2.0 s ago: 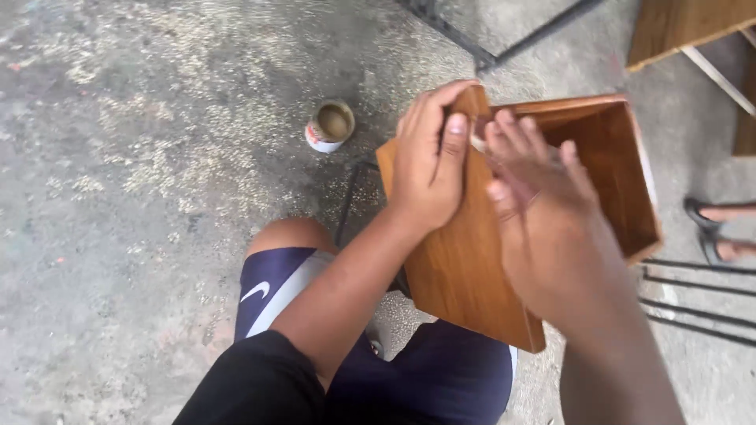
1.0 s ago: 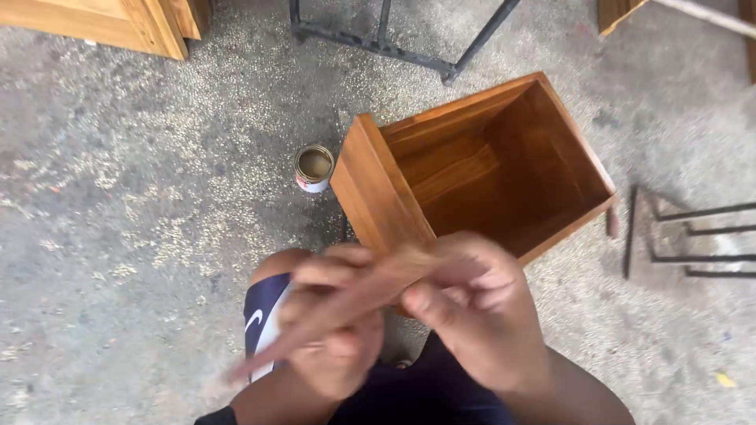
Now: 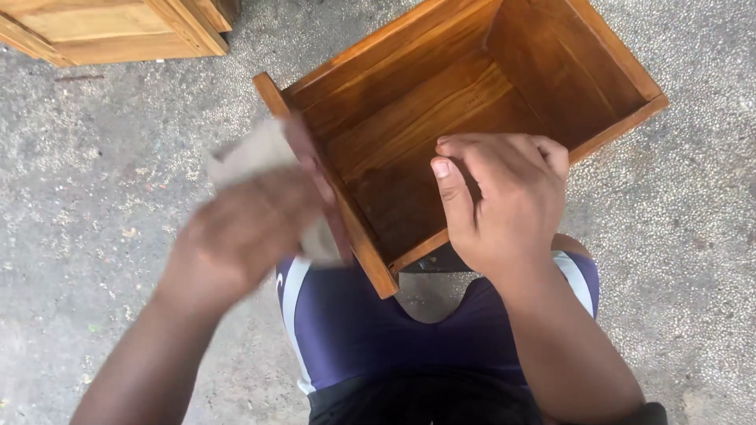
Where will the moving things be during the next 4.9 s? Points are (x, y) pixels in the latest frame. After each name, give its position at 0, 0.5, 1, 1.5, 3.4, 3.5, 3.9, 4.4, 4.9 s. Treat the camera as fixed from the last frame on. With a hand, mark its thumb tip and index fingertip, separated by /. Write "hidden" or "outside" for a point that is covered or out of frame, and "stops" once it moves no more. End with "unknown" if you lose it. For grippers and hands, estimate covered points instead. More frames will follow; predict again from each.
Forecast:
wooden drawer: (455, 118) (458, 114) (451, 122) (447, 128) (444, 120) (446, 124) (456, 94) (456, 94) (435, 107)
folded sandpaper sheet: (287, 187) (320, 220) (265, 174) (288, 212) (207, 91) (127, 66) (36, 282) (593, 171) outside
left hand: (308, 204)/(318, 190) (320, 212)/(333, 208) (303, 205)/(310, 194) (346, 252)/(347, 248) (215, 118)/(237, 95) (154, 75)/(178, 66) (8, 315)/(7, 252) (553, 282)/(522, 267) (341, 164)/(294, 158)
right hand: (438, 155)/(441, 153) (440, 157)/(444, 161) (436, 154)/(439, 156) (438, 154)/(441, 159) (431, 152)/(433, 159) (435, 151)/(437, 157) (390, 339)/(415, 191) unknown

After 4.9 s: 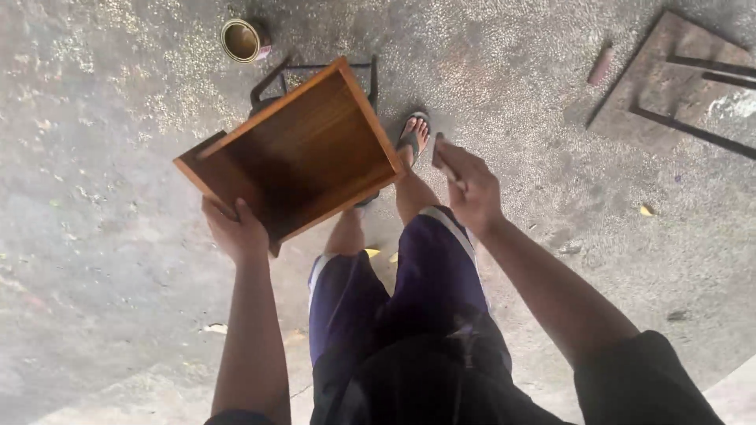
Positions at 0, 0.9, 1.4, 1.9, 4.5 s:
wooden drawer: (295, 153) (287, 171) (294, 178) (291, 175) (287, 174)
folded sandpaper sheet: (444, 159) (395, 179) (375, 223) (378, 237) (368, 277)
left hand: (242, 202)/(214, 204) (222, 173)/(190, 148) (214, 169)/(189, 149) (213, 172)/(185, 152) (209, 175)/(183, 153)
right hand: (448, 170)/(436, 149) (379, 188)/(367, 189) (371, 225)/(356, 228) (380, 239)/(362, 240) (374, 278)/(351, 279)

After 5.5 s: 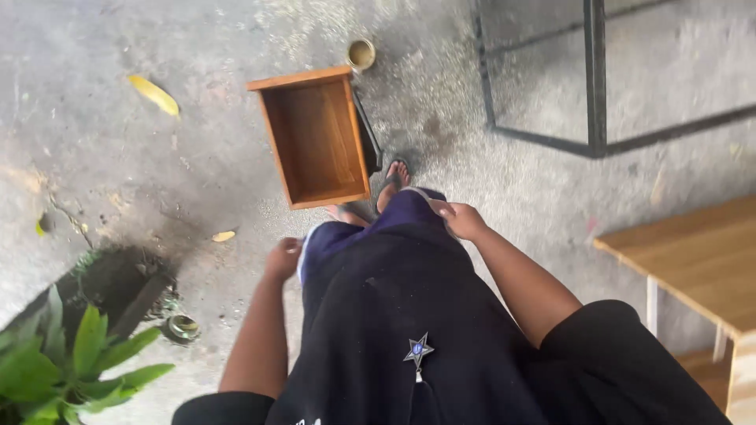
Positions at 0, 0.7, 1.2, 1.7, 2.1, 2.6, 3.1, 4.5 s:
wooden drawer: (313, 139) (313, 139) (321, 158) (329, 164) (330, 165) (328, 168) (325, 167) (319, 160)
folded sandpaper sheet: (437, 207) (375, 127) (375, 152) (381, 154) (379, 167) (377, 164) (374, 148) (363, 108)
left hand: (298, 246)/(295, 244) (343, 217)/(333, 220) (340, 196)/(336, 195) stops
right hand: (442, 212)/(443, 209) (378, 149)/(359, 143) (382, 166)/(364, 168) (387, 173)/(366, 167) (385, 182)/(367, 182) (389, 181)/(366, 173) (382, 182)/(363, 169) (371, 105)/(349, 99)

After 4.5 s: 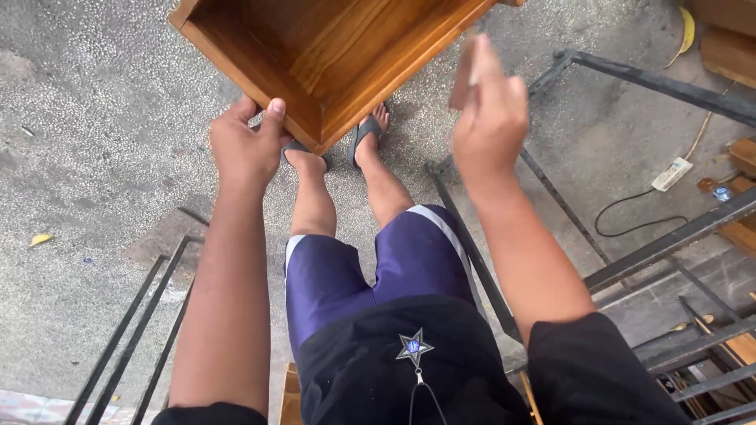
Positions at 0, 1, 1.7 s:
wooden drawer: (331, 47) (330, 39) (349, 19)
folded sandpaper sheet: (467, 73) (465, 63) (354, 241)
right hand: (475, 83)/(479, 39) (431, 81)/(422, 45) (354, 256)/(334, 247)

